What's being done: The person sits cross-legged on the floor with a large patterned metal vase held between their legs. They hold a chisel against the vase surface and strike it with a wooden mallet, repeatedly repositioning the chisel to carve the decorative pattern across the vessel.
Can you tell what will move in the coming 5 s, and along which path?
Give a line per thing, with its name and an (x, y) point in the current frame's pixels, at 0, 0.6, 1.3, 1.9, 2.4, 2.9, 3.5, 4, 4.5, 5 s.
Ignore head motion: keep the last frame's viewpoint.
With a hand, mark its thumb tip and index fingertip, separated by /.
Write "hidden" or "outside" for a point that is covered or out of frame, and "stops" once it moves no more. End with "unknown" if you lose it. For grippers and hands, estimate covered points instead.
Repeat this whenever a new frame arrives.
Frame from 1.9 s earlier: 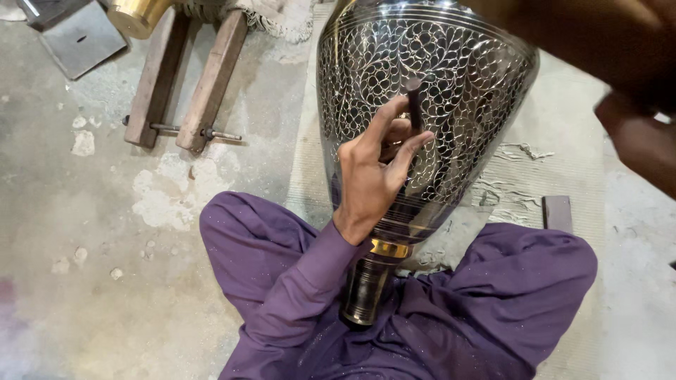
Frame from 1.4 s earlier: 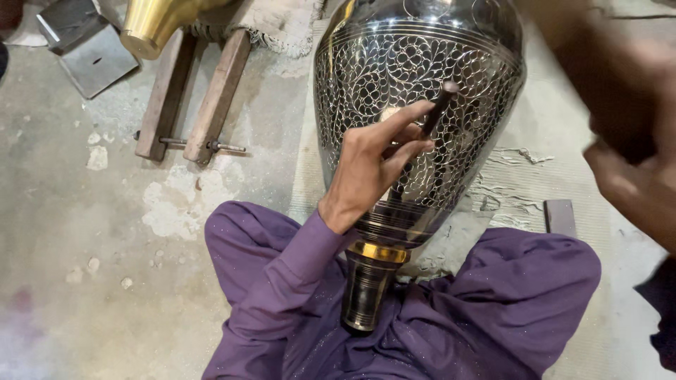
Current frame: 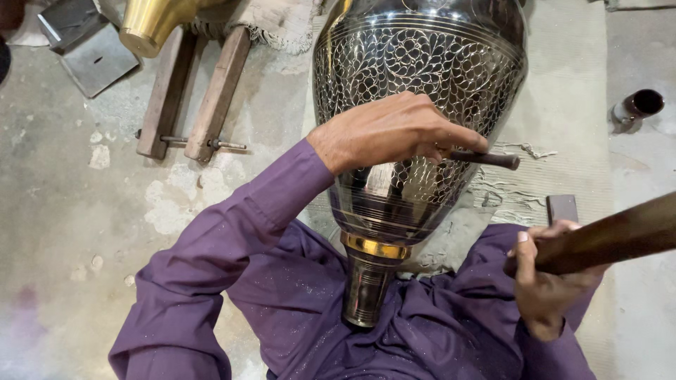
dark metal chisel: (484, 158) (479, 153) (395, 112) (398, 109) (408, 110) (409, 109) (417, 106) (431, 108) (449, 116) (472, 133)
flat wooden mallet: (602, 241) (538, 167) (539, 71) (449, 61) (460, 66) (529, 48) (491, 61) (534, 62) (569, 84) (622, 137)
left hand: (444, 141)/(482, 141) (439, 142)/(477, 134) (415, 136)/(397, 104) (414, 133)/(397, 105) (416, 135)/(406, 105) (412, 136)/(407, 100) (417, 138)/(412, 95) (420, 140)/(426, 101) (429, 148)/(447, 104) (437, 157)/(471, 120)
right hand: (523, 237)/(570, 224) (520, 235)/(549, 214) (583, 137)/(614, 67) (592, 85)/(512, 16) (586, 88)/(529, 15) (614, 103)/(579, 12) (608, 114)/(574, 37) (608, 131)/(596, 58) (594, 158)/(611, 97) (564, 180)/(597, 143)

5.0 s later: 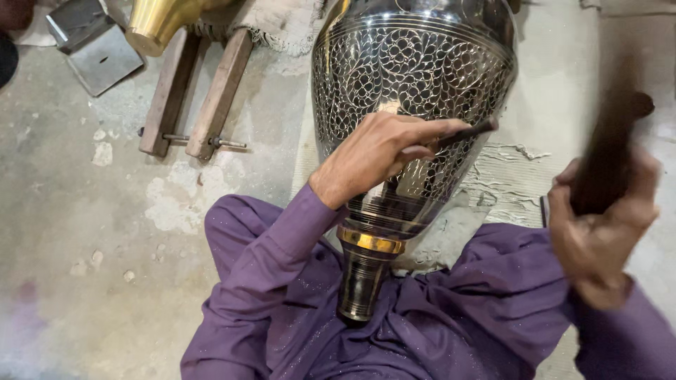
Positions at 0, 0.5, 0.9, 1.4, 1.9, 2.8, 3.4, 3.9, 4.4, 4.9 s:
dark metal chisel: (466, 133) (404, 107) (406, 110) (416, 110) (432, 111) (458, 123) (403, 130) (412, 132) (392, 147) (388, 150)
flat wooden mallet: (610, 137) (534, 96) (579, 59) (575, 58) (592, 69) (517, 100) (551, 104) (585, 66) (420, 71) (428, 95)
left hand: (432, 157)/(464, 120) (414, 135)/(404, 96) (415, 138)/(403, 99) (417, 139)/(411, 98) (418, 142)/(425, 100) (431, 149)/(458, 106) (409, 156)/(401, 119) (412, 159)/(405, 120) (407, 166)/(385, 132) (408, 164)/(382, 132)
right hand: (555, 179)/(586, 143) (559, 166)/(586, 104) (589, 113)/(577, 38) (582, 95)/(562, 29) (585, 118)/(579, 51) (564, 165)/(592, 116) (561, 177)/(593, 122) (586, 127)/(580, 71) (544, 126)/(493, 62) (559, 119)/(502, 62)

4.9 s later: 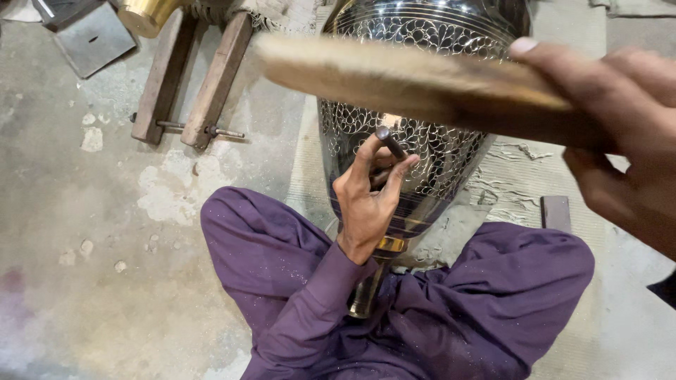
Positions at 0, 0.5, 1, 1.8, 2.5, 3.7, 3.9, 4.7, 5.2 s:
dark metal chisel: (392, 145) (417, 130) (474, 155) (403, 127) (402, 132) (422, 98) (425, 100) (450, 129) (442, 133)
flat wooden mallet: (438, 90) (487, 74) (528, 144) (503, 117) (458, 103) (600, 210) (580, 191) (534, 140) (514, 117)
left hand: (411, 159)/(387, 126) (416, 155)/(415, 119) (435, 170)/(473, 145) (413, 154)/(399, 115) (412, 151)/(399, 116) (409, 130)/(421, 87) (415, 135)/(427, 90) (426, 156)/(448, 117) (418, 156)/(438, 119)
right hand: (571, 120)/(519, 58) (585, 135)/(558, 68) (573, 197)/(604, 156) (579, 164)/(573, 107) (568, 109)/(514, 57) (512, 251)/(529, 240) (503, 246)/(517, 246) (518, 208)/(541, 204) (560, 168)/(585, 152)

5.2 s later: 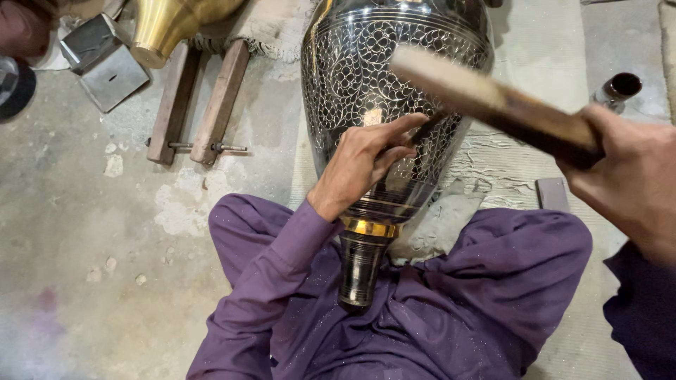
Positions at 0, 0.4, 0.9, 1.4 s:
dark metal chisel: (428, 127) (408, 124) (391, 133) (424, 130)
flat wooden mallet: (496, 106) (475, 86) (439, 86) (510, 98)
left hand: (409, 152)/(422, 114) (403, 149)/(403, 114) (400, 154)/(388, 123) (407, 157)/(415, 121)
right hand: (547, 149)/(570, 131) (528, 134)/(546, 108) (517, 131)/(526, 100) (523, 151)/(538, 125)

